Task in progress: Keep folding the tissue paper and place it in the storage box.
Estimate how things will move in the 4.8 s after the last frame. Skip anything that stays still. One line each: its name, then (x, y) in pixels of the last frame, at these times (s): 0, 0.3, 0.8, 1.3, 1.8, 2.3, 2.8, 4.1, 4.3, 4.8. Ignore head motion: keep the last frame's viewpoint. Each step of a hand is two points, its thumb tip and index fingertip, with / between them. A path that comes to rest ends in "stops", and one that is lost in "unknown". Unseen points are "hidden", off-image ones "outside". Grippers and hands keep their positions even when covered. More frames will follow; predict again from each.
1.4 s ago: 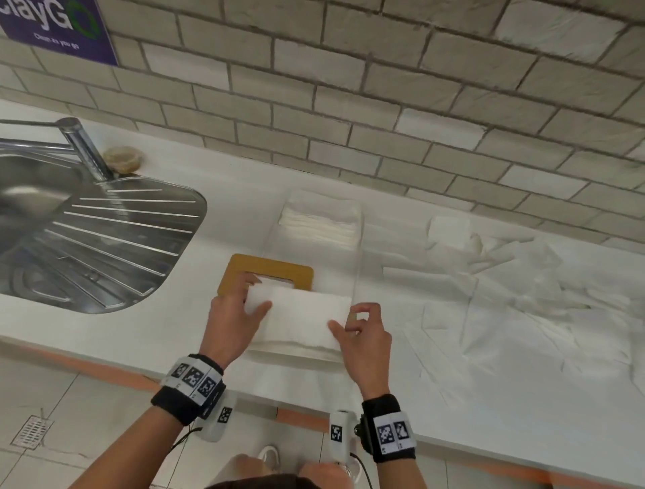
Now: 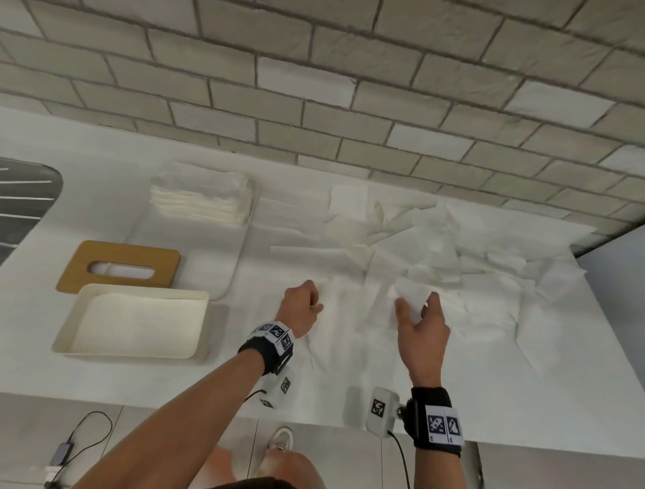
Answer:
white tissue sheet: (331, 323) (280, 294) outside outside outside (35, 335) (61, 333) (61, 333) (61, 333) hidden
white tissue sheet: (411, 295) (368, 284) (77, 281) (119, 323) (7, 349) hidden hidden hidden hidden hidden
white tissue sheet: hidden hidden hidden hidden hidden hidden hidden (234, 301) (145, 259) outside
white tissue sheet: hidden hidden (301, 315) (301, 315) (301, 315) (301, 315) (308, 313) (281, 308) (127, 316) (27, 323)
left hand: (316, 306)/(313, 300) (289, 276)/(286, 253) (2, 221)/outside outside (8, 250)/(9, 258) (96, 325)/(78, 324) (237, 320)/(240, 318) (234, 290)/(226, 273) (116, 227)/(104, 221) outside
right hand: (402, 300)/(410, 303) (361, 298)/(379, 256) (96, 291)/(99, 278) (154, 334)/(158, 320) (126, 295)/(139, 275) (169, 312)/(171, 290) (316, 293)/(332, 278) (309, 280)/(314, 284) (178, 278)/(202, 293) (150, 307)/(144, 286)

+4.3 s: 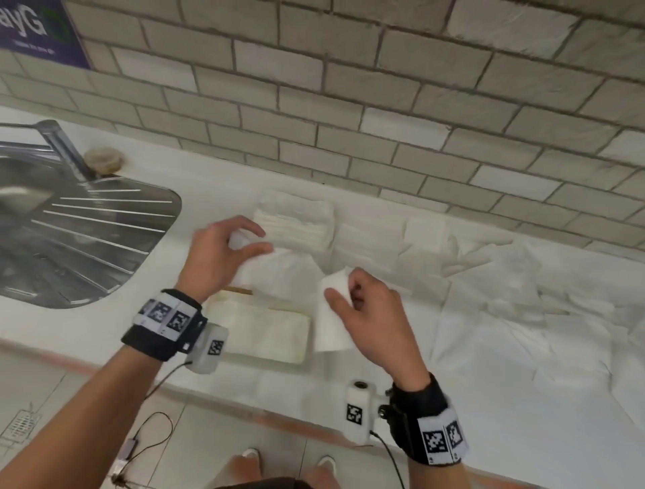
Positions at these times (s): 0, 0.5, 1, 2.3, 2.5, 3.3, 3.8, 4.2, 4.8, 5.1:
white tissue sheet: (280, 272) (152, 249) (195, 250) (228, 290) (231, 298) (251, 328) (249, 313) (249, 313) (249, 313) hidden
white tissue sheet: (333, 315) (214, 315) (175, 321) (175, 321) (175, 321) hidden hidden hidden hidden hidden
white tissue sheet: (375, 285) (375, 285) (375, 285) (375, 285) (375, 285) (375, 285) (371, 282) (391, 299) (355, 278) (313, 302)
left hand: (276, 245)/(263, 239) (169, 219)/(162, 212) (177, 212)/(188, 215) (206, 264)/(204, 258) (214, 273)/(205, 269) (216, 326)/(237, 323) (330, 307)/(329, 306) (375, 306)/(375, 286) (326, 272)/(330, 274) (300, 271)/(302, 278)
right hand: (329, 290)/(352, 304) (276, 314)/(276, 296) (237, 267)/(251, 257) (284, 296)/(289, 315) (294, 299)/(304, 300) (286, 335)/(281, 327) (386, 289)/(390, 282) (385, 307)/(389, 300) (382, 257)/(396, 250) (386, 244)/(393, 237)

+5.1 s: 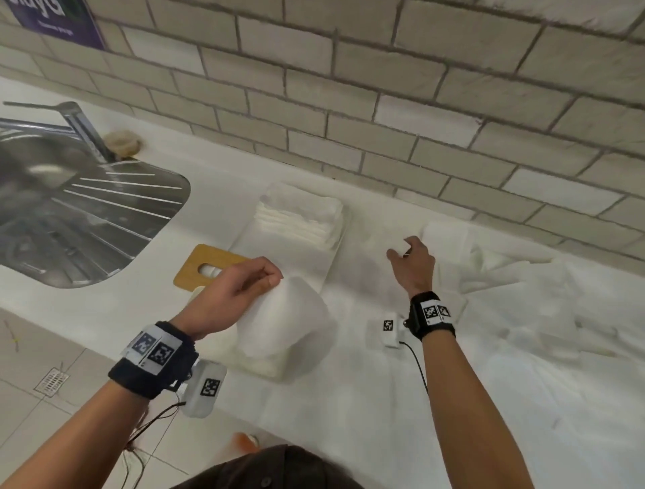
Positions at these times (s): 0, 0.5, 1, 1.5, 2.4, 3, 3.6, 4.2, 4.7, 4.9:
white tissue sheet: (282, 318) (241, 338) (219, 341) hidden hidden hidden hidden hidden hidden hidden
white tissue sheet: (388, 252) (330, 295) (185, 281) (223, 328) (237, 336) stops
white tissue sheet: hidden hidden hidden (442, 365) (442, 365) (476, 353) (464, 365) (435, 342) (404, 383) (409, 373)
white tissue sheet: hidden hidden hidden hidden hidden hidden (532, 362) (489, 359) (434, 387) (451, 381)
left hand: (276, 279)/(278, 287) (223, 322)/(238, 307) (197, 299)/(211, 286) (179, 269)/(185, 264) (207, 320)/(221, 321) (385, 392)/(389, 386) (460, 349)/(442, 354) (449, 325)/(428, 310) (409, 375)/(398, 340) (416, 364)/(404, 353)
right hand: (392, 252)/(402, 244) (343, 296)/(350, 289) (222, 272)/(237, 229) (262, 337)/(257, 328) (271, 345)/(271, 315) (454, 390)/(457, 377) (507, 388)/(516, 364) (529, 341)/(526, 335) (455, 376)/(456, 374) (471, 379)/(463, 372)

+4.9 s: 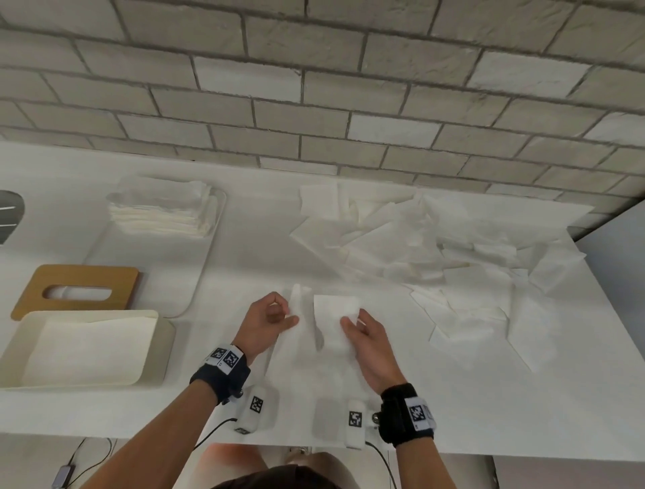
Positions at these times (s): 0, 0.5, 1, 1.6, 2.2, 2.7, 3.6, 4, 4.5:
white tissue sheet: (294, 333) (291, 333) (226, 323) (77, 317) (111, 337) (83, 348) stops
white tissue sheet: (335, 328) (296, 330) (231, 320) (83, 316) (113, 337) (83, 348) stops
bunch of white tissues: (322, 240) (322, 240) (322, 240) (322, 240) (322, 240) (317, 236) (287, 301) (285, 307) (272, 264)
left hand: (297, 323)/(284, 316) (286, 307)/(300, 308) (211, 295)/(228, 293) (9, 314)/outside (73, 353)/(113, 342) (190, 305)/(195, 305) (287, 327)/(282, 311) (274, 330)/(261, 324) (268, 244)/(254, 238)
right hand: (343, 320)/(338, 316) (312, 311)/(303, 318) (239, 295)/(242, 311) (113, 329)/(145, 310) (109, 347)/(115, 349) (325, 261)/(328, 241) (303, 282)/(301, 262) (288, 247)/(295, 260) (336, 269)/(326, 249)

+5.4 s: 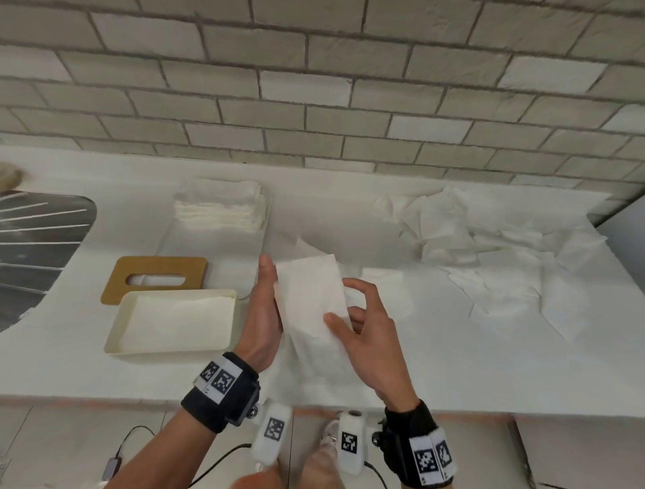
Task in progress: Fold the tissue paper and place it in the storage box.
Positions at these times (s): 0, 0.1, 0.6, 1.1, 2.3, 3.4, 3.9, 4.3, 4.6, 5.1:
bunch of white tissues: (312, 308) (311, 333) (346, 356) (340, 356) (333, 376) (28, 369) (77, 345) (94, 311) (102, 309) (128, 296)
left hand: (273, 259)/(309, 266) (307, 280)/(306, 278) (307, 342)/(301, 322) (312, 354)/(311, 346) (269, 356)/(271, 384) outside (38, 294)/(89, 298) (62, 270)/(101, 275) (77, 262)/(111, 270) (99, 262)/(81, 249)
right hand: (328, 313)/(345, 283) (325, 325)/(358, 289) (375, 356)/(385, 344) (375, 356)/(384, 334) (398, 356)/(400, 375) (182, 325)/(185, 312) (113, 299)/(123, 303) (125, 290)/(147, 304) (131, 283)/(154, 293) (149, 278)/(170, 286)

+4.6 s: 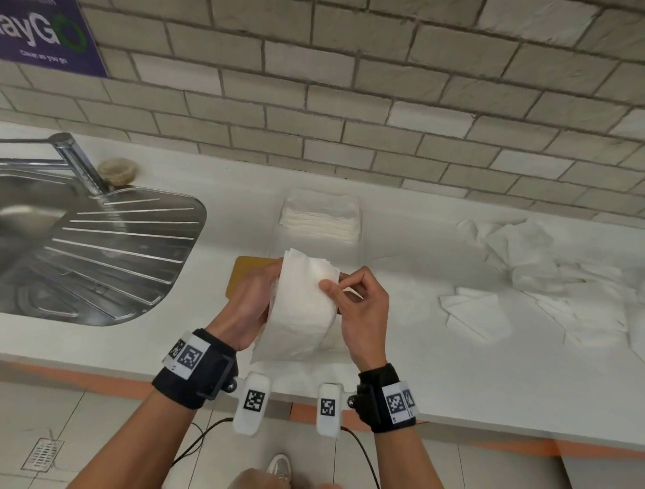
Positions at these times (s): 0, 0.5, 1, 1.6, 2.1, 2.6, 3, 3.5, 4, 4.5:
bunch of white tissues: (300, 305) (318, 296) (321, 288) (309, 321) (310, 328) (293, 327) stops
white tissue sheet: (405, 290) (405, 290) (405, 290) (405, 290) (405, 290) (405, 290) (403, 282) (453, 288) (419, 350) (429, 333)
white tissue sheet: (477, 316) (477, 316) (477, 316) (477, 316) (477, 316) (477, 316) (467, 318) (506, 307) (494, 347) (432, 333)
left hand: (288, 261)/(313, 271) (300, 263)/(289, 250) (313, 250)/(305, 255) (280, 325)/(272, 305) (280, 325)/(292, 318) (414, 322)/(411, 319) (417, 317)/(413, 303) (440, 281)/(437, 269) (406, 328)/(417, 326) (421, 317)/(411, 335)
right hand: (324, 284)/(342, 295) (343, 282)/(361, 290) (321, 293)/(351, 273) (349, 319)/(352, 308) (349, 326)/(334, 314) (463, 318)/(452, 305) (469, 324)/(472, 316) (524, 296)/(526, 286) (484, 334)/(488, 327) (432, 322)/(426, 309)

